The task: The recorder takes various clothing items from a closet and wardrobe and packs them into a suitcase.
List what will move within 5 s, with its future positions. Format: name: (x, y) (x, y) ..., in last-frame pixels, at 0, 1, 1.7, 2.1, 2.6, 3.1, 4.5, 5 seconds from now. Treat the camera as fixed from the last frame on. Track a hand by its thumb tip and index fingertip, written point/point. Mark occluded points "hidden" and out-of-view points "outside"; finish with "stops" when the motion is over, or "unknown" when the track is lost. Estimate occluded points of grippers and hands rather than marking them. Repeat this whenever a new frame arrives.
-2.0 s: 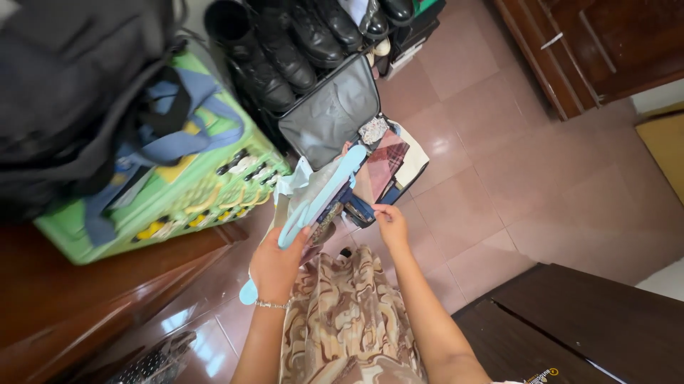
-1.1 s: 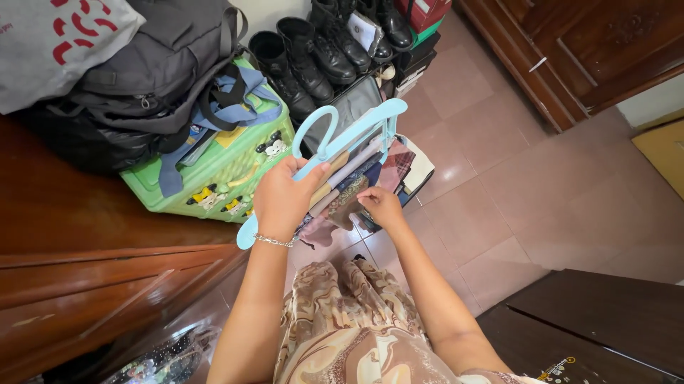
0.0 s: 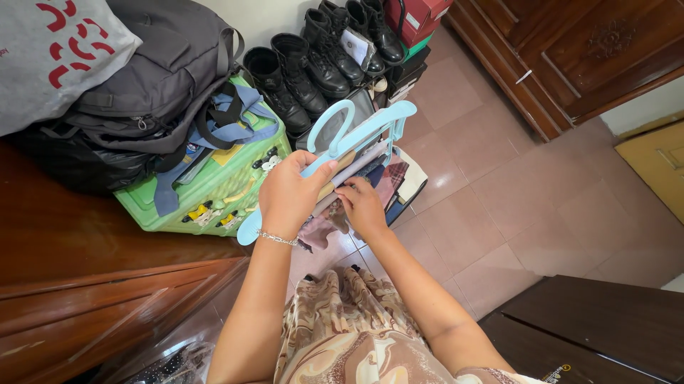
navy patterned scarf: (371, 174) (372, 173) (366, 163) (367, 164) (370, 164) (370, 162) stops
cream scarf: (342, 165) (343, 163) (331, 185) (336, 162) (338, 161) (343, 158) hidden hidden
right hand: (340, 196)/(337, 190) (317, 221)/(321, 210) (327, 213)/(340, 197) (338, 212)/(346, 199) (348, 214)/(348, 209) (345, 208)/(342, 202) (342, 210)/(345, 197) (336, 213)/(334, 199)

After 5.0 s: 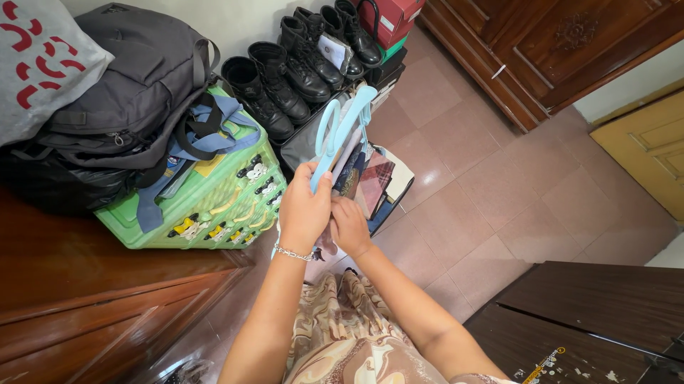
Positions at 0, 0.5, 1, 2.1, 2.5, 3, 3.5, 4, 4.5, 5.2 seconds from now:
light blue multi-bar hanger with scarves: (326, 165) (328, 171) (329, 172) (331, 176) (338, 183) (339, 183) (336, 187) (345, 192) (329, 188) (320, 187)
navy patterned scarf: (357, 162) (360, 173) (358, 178) (367, 204) (370, 193) (378, 181) (373, 210) (384, 196) (443, 176) (390, 160)
left hand: (327, 174)/(320, 170) (321, 176)/(319, 173) (325, 180)/(320, 175) (321, 181)/(318, 181) (334, 187)/(332, 186) (334, 190)/(331, 188) (330, 191)/(326, 189) (339, 197)/(337, 192) (322, 195)/(318, 191) (314, 194)/(308, 195)
right hand: (331, 218)/(328, 204) (320, 212)/(313, 205) (306, 202)/(304, 196) (339, 255)/(334, 245) (364, 222)/(364, 210) (386, 180)/(390, 178) (382, 194)/(386, 202) (422, 173)/(416, 177) (526, 128)/(519, 122) (416, 135)/(413, 140)

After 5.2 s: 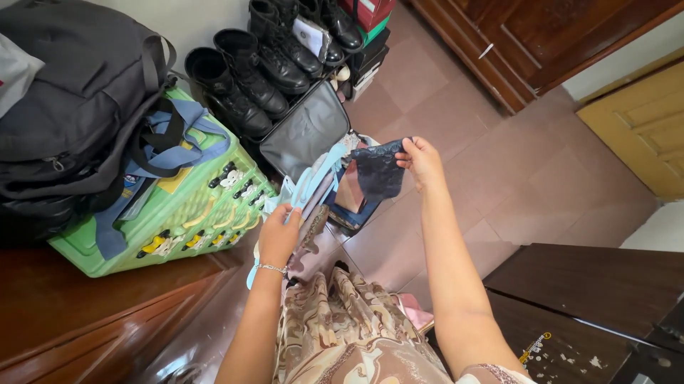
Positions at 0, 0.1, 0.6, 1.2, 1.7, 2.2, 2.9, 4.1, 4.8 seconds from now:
light blue multi-bar hanger with scarves: (305, 201) (306, 197) (299, 182) (307, 174) (302, 171) (299, 183) (279, 206) (286, 176) (308, 180)
navy patterned scarf: (378, 169) (382, 158) (381, 134) (372, 141) (359, 171) stops
cream scarf: hidden hidden hidden hidden hidden hidden (287, 215) (318, 257) (369, 246)
left hand: (298, 209)/(292, 209) (298, 207)/(293, 208) (290, 197)/(287, 198) (300, 188)/(296, 190) (294, 185)/(294, 191) (291, 196)/(290, 198) (270, 211)/(271, 210) (311, 203)/(316, 185) (311, 201)/(285, 178)
right hand: (405, 138)/(403, 143) (404, 135)/(401, 140) (409, 132)/(407, 136) (404, 121)/(403, 124) (388, 163)/(388, 165) (359, 204)/(356, 203) (320, 193)/(317, 184) (328, 222)/(330, 213) (365, 186)/(372, 181)

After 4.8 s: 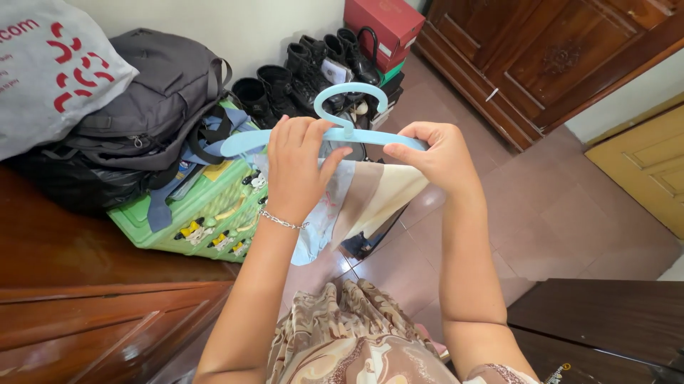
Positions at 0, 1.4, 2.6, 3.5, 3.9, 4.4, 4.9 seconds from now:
light blue multi-bar hanger with scarves: (344, 137) (322, 63) (314, 109) (343, 163) (349, 176) stops
cream scarf: (390, 194) (386, 155) (377, 179) (457, 195) (606, 192) (625, 243) (601, 192)
left hand: (347, 148)/(329, 125) (329, 71)/(299, 71) (321, 114)/(297, 111) (348, 166)/(332, 162) (356, 180)/(343, 177) (356, 183)/(344, 178) (357, 180)/(343, 171)
right hand: (388, 149)/(393, 147) (397, 189)/(395, 172) (399, 156)/(393, 146) (553, 167)/(529, 159) outside outside (621, 155)/(599, 133)

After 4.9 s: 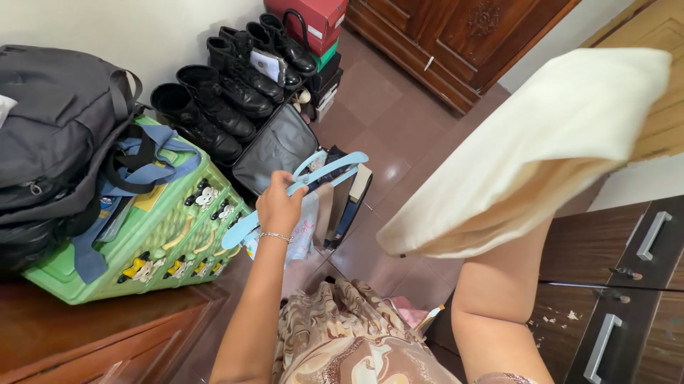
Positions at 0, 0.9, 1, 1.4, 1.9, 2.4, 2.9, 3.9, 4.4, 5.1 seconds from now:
light blue multi-bar hanger with scarves: (299, 187) (309, 174) (310, 180) (288, 192) (267, 190) (259, 194) (258, 215) outside outside outside
cream scarf: (534, 155) (338, 206) (342, 209) (362, 195) (364, 168) (346, 149) (333, 180) (333, 180) (333, 180) hidden
left hand: (306, 188)/(290, 181) (314, 209)/(307, 195) (314, 203)/(308, 194) (287, 205)/(293, 189) (271, 196)/(256, 191) (262, 197)/(252, 202) (264, 216)/(255, 217) outside outside outside
right hand: (545, 135)/(523, 116) (379, 193)/(361, 189) (369, 188)/(355, 188) (388, 169)/(386, 164) (370, 131)/(370, 131) (356, 147)/(360, 142) (340, 181)/(340, 175) outside outside outside

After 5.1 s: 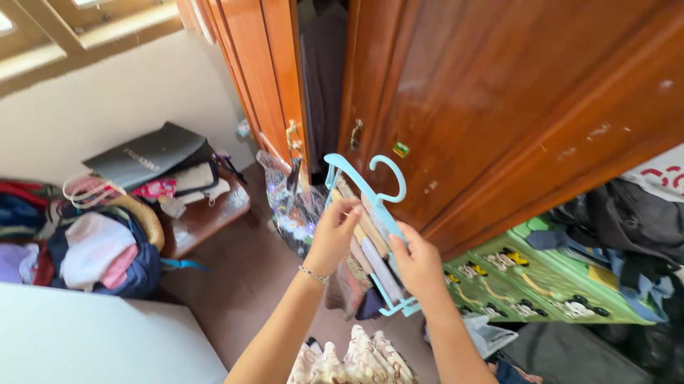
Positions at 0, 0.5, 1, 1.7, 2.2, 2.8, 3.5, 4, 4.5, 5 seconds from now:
light blue multi-bar hanger with scarves: (376, 224) (364, 167) (372, 135) (325, 118) (317, 83) (327, 38) (351, 33) (350, 46) (326, 41) (326, 41)
wooden wardrobe door: (256, 75) (252, 40) (244, 30) (134, 54) (134, 54) (134, 54) (134, 54) (134, 54) (134, 54) outside
left hand: (361, 211)/(360, 204) (307, 114)/(279, 104) (284, 121)/(267, 105) (277, 128)/(274, 111) (305, 98)/(308, 91) (295, 73)/(305, 73) (317, 59)/(322, 55) (317, 63)/(321, 50) (242, 38)/(238, 12) (211, 99)/(211, 74)
right hand: (392, 236)/(389, 223) (381, 173)/(382, 164) (388, 137)/(387, 130) (328, 125)/(329, 106) (305, 82)/(323, 61) (312, 35)/(335, 19) (350, 11)/outside (348, 25)/(366, 12) (247, 59)/(242, 60) (193, 106)/(195, 91)

